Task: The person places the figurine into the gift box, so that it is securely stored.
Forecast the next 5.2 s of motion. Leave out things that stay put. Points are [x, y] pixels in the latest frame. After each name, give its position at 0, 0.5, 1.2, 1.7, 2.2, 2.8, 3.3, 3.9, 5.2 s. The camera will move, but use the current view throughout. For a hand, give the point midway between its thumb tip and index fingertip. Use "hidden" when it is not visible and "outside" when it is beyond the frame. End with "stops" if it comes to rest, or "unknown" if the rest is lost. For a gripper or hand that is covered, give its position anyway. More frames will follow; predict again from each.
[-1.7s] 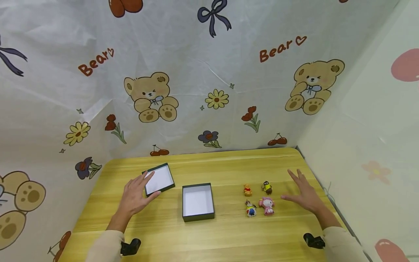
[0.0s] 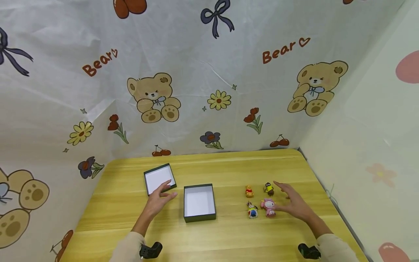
left hand: [175, 188] [181, 192] [183, 193] [187, 196] [188, 198] stops
right hand: [276, 195] [274, 199] [272, 201] stops

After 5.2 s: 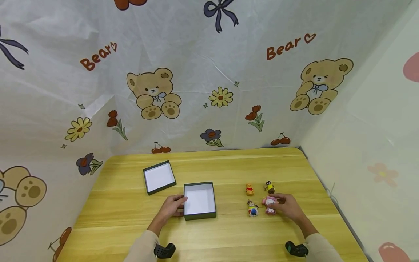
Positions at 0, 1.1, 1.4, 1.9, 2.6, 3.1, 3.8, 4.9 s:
pink and white figurine: [269, 204] [263, 194] [257, 191] [249, 188] [241, 187] [235, 185] [229, 185] [217, 184]
right hand: [272, 201] [265, 191] [259, 188] [250, 185] [243, 184] [238, 183] [231, 183] [218, 182]

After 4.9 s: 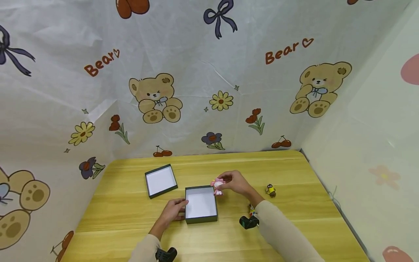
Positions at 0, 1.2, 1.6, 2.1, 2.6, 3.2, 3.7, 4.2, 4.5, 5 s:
pink and white figurine: [218, 186] [208, 192] [204, 195] [202, 195] [199, 197] [197, 198] [195, 202] [194, 203] stops
right hand: [219, 185] [208, 191] [205, 193] [203, 194] [200, 196] [198, 198] [195, 202] [195, 203] stops

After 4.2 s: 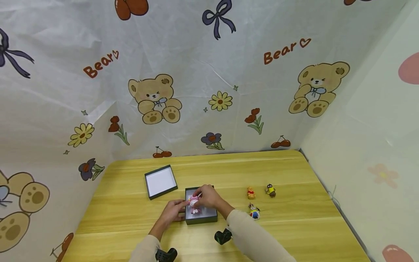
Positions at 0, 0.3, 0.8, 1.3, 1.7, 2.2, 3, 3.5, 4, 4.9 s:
right hand: [195, 204] [194, 205] [194, 206] [195, 208] [196, 208] [197, 207] [197, 210] [196, 210] [194, 208] [209, 190]

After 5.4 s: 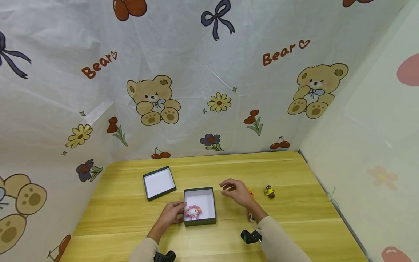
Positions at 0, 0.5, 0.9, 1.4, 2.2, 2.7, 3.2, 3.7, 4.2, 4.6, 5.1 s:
white, yellow and blue figurine: [251, 216] [251, 216] [251, 216] [251, 216] [253, 213] [253, 213] [251, 213] [250, 212] [248, 211] [245, 209] [242, 209]
right hand: [223, 190] [240, 195] [251, 201] [254, 207] [253, 210] [253, 212] [252, 209] [251, 209] [249, 206] [248, 205] [244, 204]

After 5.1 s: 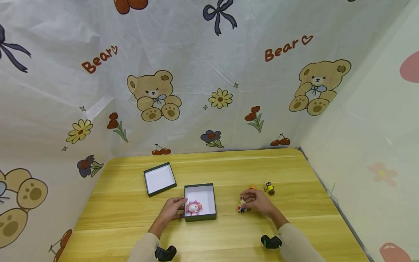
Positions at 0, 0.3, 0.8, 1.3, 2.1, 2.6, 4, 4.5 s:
white, yellow and blue figurine: [242, 205] [238, 202] [230, 199] [227, 195] [220, 191] [215, 191] [209, 195] [208, 198]
right hand: [245, 201] [240, 198] [232, 194] [229, 192] [222, 187] [218, 187] [211, 192] [209, 194]

